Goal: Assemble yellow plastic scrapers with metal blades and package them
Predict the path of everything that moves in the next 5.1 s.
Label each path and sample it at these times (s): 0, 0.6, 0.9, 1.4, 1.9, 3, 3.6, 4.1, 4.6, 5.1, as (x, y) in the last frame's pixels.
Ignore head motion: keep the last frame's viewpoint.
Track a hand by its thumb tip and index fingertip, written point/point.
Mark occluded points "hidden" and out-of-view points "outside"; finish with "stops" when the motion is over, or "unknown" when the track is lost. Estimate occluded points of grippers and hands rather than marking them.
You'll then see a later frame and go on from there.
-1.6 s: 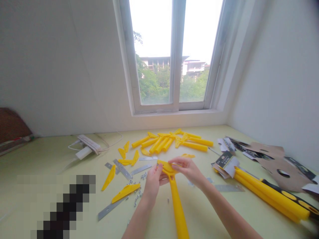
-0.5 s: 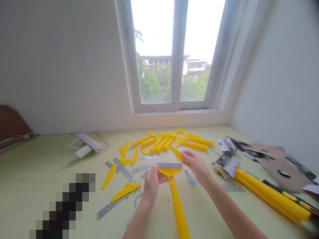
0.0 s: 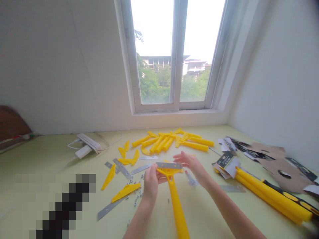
yellow scraper handle: (176, 201) (177, 202) (181, 203) (183, 202) (185, 201) (190, 200) (191, 200) (189, 199) (187, 191) (187, 198)
yellow plastic clamp plate: (174, 156) (170, 160) (168, 163) (168, 163) (168, 163) (168, 163) (168, 163) (168, 163) hidden hidden
metal scraper blade: (169, 165) (168, 164) (168, 168) (169, 169) (170, 168) (171, 167) (171, 167) (170, 167) (165, 161) (168, 164)
small clear-handled screwdriver: (187, 174) (187, 174) (187, 174) (187, 174) (187, 174) (187, 174) (187, 174) (187, 174) (189, 171) (191, 168)
left hand: (158, 163)/(164, 164) (161, 163)/(166, 164) (161, 167)/(165, 169) (164, 168)/(168, 172) (164, 170)/(168, 173) (167, 169)/(171, 172) (166, 169)/(171, 169) (166, 168)/(170, 169) (157, 165)/(162, 164) (160, 167)/(165, 166)
right hand: (179, 155)/(173, 159) (174, 164)/(171, 161) (175, 165)/(174, 163) (175, 166)/(175, 164) (176, 165)/(176, 164) (178, 163)/(179, 169) (178, 163)/(179, 167) (178, 163)/(179, 167) (176, 166)/(175, 167) (176, 167)/(175, 167)

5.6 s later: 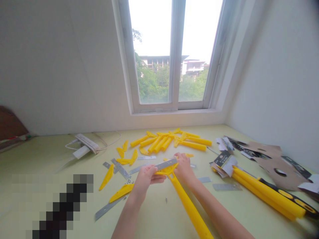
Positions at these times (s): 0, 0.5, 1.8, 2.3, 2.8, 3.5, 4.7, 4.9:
metal scraper blade: (166, 164) (166, 164) (170, 168) (169, 171) (169, 171) (169, 172) (170, 170) (169, 164)
left hand: (160, 167)/(163, 167) (159, 167)/(163, 166) (163, 172)/(170, 173) (164, 174)/(170, 175) (164, 172)/(171, 176) (163, 171)/(171, 175) (168, 174)/(173, 175) (164, 170)/(169, 169)
right hand: (174, 164)/(171, 164) (175, 165)/(175, 166) (171, 170)/(169, 169) (173, 174)/(169, 172) (174, 174)/(172, 173) (173, 174)/(173, 174) (172, 174)/(172, 171) (172, 166)/(172, 163)

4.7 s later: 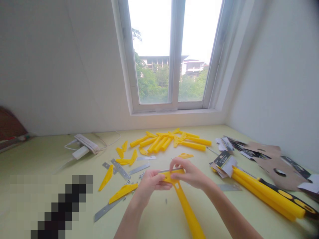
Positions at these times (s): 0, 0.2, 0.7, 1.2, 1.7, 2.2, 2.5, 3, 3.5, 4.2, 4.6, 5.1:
yellow scraper handle: (184, 202) (187, 201) (182, 198) (177, 198) (167, 198) (164, 200) (157, 199) (138, 192) (143, 194) (147, 198) (148, 200) (149, 200)
yellow plastic clamp plate: (171, 176) (169, 170) (166, 166) (164, 164) (160, 164) (159, 165) (157, 163) (133, 157) (143, 156) (154, 161) (157, 162) (156, 162)
metal scraper blade: (169, 171) (168, 164) (164, 161) (164, 158) (160, 159) (160, 160) (158, 158) (133, 153) (143, 152) (155, 156) (158, 157) (158, 157)
left hand: (168, 174)/(173, 175) (164, 171)/(168, 169) (159, 166)/(163, 164) (158, 162)/(171, 164) (164, 166)/(171, 174) (164, 165)/(167, 171) (161, 163)/(160, 172) (139, 158)/(136, 164) (145, 158)/(145, 167) (156, 163)/(158, 179) (159, 164)/(162, 180) (159, 163)/(164, 181)
right hand: (171, 175)/(172, 171) (172, 166)/(172, 163) (171, 162)/(171, 166) (171, 161)/(171, 166) (168, 162)/(170, 171) (167, 164)/(165, 166) (171, 160)/(170, 163) (170, 178)/(165, 180) (153, 181)/(147, 172) (157, 180)/(154, 187) (160, 180)/(156, 189) (171, 155)/(170, 156)

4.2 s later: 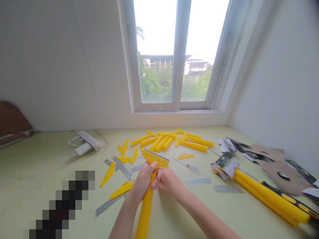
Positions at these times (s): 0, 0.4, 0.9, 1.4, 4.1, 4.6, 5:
yellow scraper handle: (148, 196) (149, 197) (150, 198) (152, 198) (159, 207) (159, 206) (156, 205)
yellow plastic clamp plate: (156, 159) (158, 161) (158, 161) (159, 161) (173, 173) (172, 172) (170, 170)
metal scraper blade: (157, 155) (159, 156) (159, 156) (160, 157) (175, 167) (174, 167) (171, 164)
small metal screw: hidden hidden hidden (176, 159) (177, 177) (177, 176) (174, 173)
left hand: (158, 162)/(159, 178) (161, 162)/(163, 179) (160, 162)/(165, 180) (162, 162)/(166, 179) (172, 172)/(170, 188) (170, 171)/(172, 193) (169, 170)/(171, 190)
right hand: (158, 179)/(155, 186) (161, 178)/(157, 188) (172, 155)/(172, 155) (178, 157)/(178, 157) (152, 168)/(143, 176) unknown

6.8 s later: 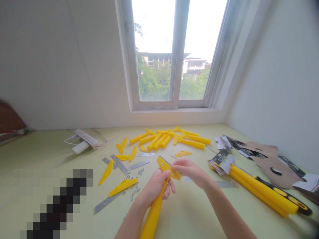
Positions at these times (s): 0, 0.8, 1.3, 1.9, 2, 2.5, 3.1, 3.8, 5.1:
yellow scraper handle: (158, 202) (155, 198) (166, 173) (167, 173) (167, 173) (166, 173) (151, 192) (145, 186) (149, 189)
yellow plastic clamp plate: (168, 169) (171, 166) (173, 163) (172, 164) (172, 164) (171, 164) (160, 159) (157, 151) (162, 155)
metal scraper blade: (168, 163) (172, 160) (174, 158) (173, 159) (173, 159) (172, 159) (161, 153) (158, 147) (163, 151)
left hand: (170, 170)/(176, 170) (168, 168)/(163, 160) (165, 181)/(177, 162) (164, 180)/(176, 168) (163, 181)/(176, 168) (161, 182)/(174, 170) (162, 171)/(160, 157) (156, 163)/(152, 152) (163, 170)/(160, 157)
right hand: (171, 167)/(171, 171) (174, 164)/(175, 169) (176, 162)/(178, 167) (175, 163)/(176, 167) (174, 164)/(176, 167) (173, 164)/(174, 167) (172, 161)/(169, 162) (169, 171)/(167, 174) (171, 160)/(171, 163)

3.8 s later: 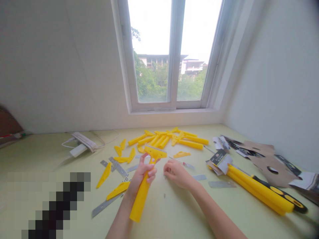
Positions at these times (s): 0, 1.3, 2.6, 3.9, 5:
yellow plastic clamp plate: (155, 153) (160, 157) (156, 156) (157, 156) (159, 157)
metal scraper blade: (156, 149) (161, 153) (157, 152) (158, 151) (161, 154)
left hand: (153, 165)/(150, 153) (161, 172)/(158, 158) (156, 167)/(150, 154) (158, 168)/(153, 155) (159, 170)/(156, 157)
right hand: (167, 172)/(165, 175) (169, 161)/(169, 164) (188, 165)/(189, 165) (186, 163)/(183, 162) (185, 162)/(187, 165)

